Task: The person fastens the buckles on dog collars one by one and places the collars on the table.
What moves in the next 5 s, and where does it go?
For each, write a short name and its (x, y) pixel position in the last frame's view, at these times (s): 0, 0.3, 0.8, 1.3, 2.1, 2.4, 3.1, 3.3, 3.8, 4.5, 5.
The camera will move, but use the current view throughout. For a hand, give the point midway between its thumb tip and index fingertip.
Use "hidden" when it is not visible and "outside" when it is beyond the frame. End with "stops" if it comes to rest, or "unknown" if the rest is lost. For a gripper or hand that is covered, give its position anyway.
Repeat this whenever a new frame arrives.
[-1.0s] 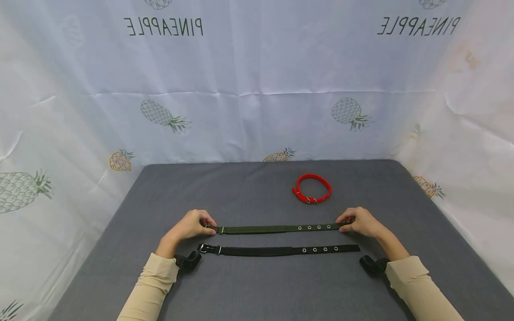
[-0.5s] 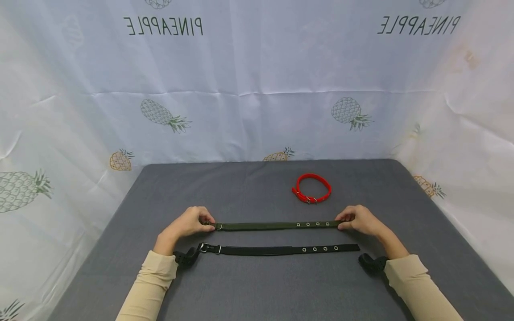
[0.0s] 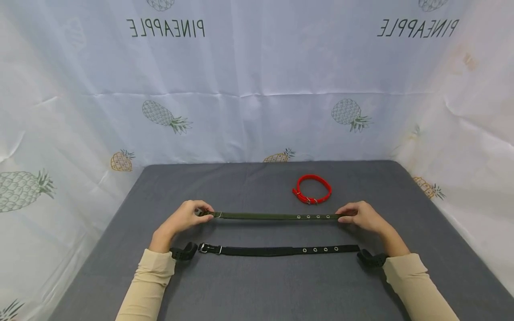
olive green dog collar: (275, 217) (275, 211) (275, 201) (278, 184) (280, 189) (280, 194) (277, 204) (277, 208) (279, 217) stops
left hand: (211, 218) (210, 210) (210, 200) (216, 195) (228, 183) (236, 183) (248, 189) (253, 191) (265, 197) stops
right hand: (339, 221) (342, 213) (349, 198) (349, 188) (339, 175) (327, 176) (304, 183) (298, 185) (289, 190) (282, 200) (281, 201)

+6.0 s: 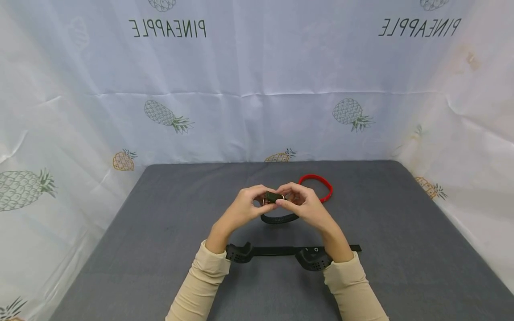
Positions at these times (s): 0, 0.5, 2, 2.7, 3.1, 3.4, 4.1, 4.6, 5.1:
left hand: (278, 204) (275, 201) (274, 192) (275, 192) (276, 192) (277, 194) (260, 180) (256, 177) (267, 185)
right hand: (276, 200) (280, 197) (283, 197) (283, 195) (278, 197) (278, 197) (279, 194) (283, 191) (284, 190)

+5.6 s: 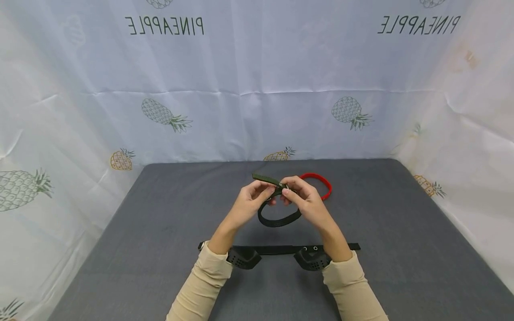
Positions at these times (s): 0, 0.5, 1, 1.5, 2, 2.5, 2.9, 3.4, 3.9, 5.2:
olive green dog collar: (275, 223) (274, 225) (272, 225) (272, 224) (270, 223) (272, 220) (275, 216) (275, 216) (275, 215) (273, 210)
right hand: (281, 190) (279, 188) (278, 188) (279, 190) (277, 193) (283, 188) (290, 182) (288, 183) (289, 188) (287, 198)

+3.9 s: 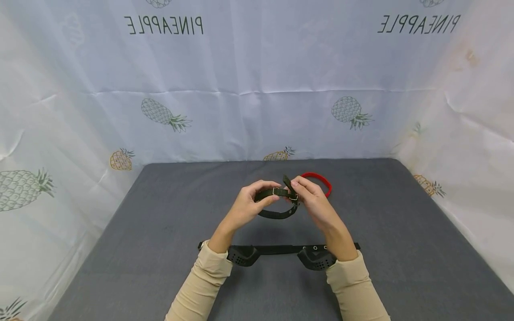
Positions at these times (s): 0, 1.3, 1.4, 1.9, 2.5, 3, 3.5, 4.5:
olive green dog collar: (275, 215) (274, 209) (274, 209) (274, 214) (274, 214) (273, 215) (268, 211) (270, 198)
left hand: (280, 194) (279, 195) (279, 195) (278, 194) (276, 193) (275, 192) (262, 181) (251, 176)

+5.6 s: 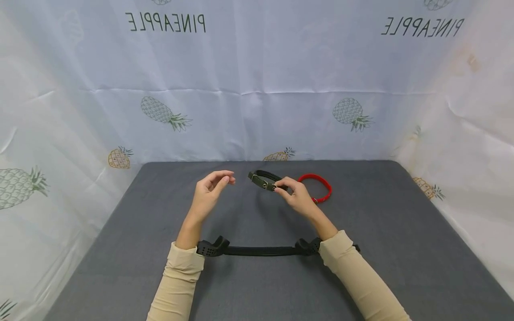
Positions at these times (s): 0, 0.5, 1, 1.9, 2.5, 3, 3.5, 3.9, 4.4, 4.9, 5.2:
right hand: (273, 191) (270, 190) (271, 193) (266, 198) (266, 199) (270, 193) (293, 202) (318, 218) (341, 241) (343, 252) (344, 254)

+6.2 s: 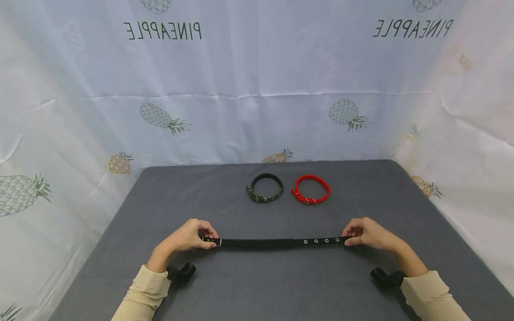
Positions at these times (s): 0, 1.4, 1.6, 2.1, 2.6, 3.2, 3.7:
black dog collar: (277, 243) (277, 203) (277, 195) (276, 173) (274, 176) (273, 189) (275, 213)
left hand: (214, 248) (211, 200) (210, 198) (214, 190) (220, 180) (235, 182) (250, 190)
right hand: (346, 244) (350, 204) (350, 199) (345, 187) (337, 177) (310, 181) (287, 188)

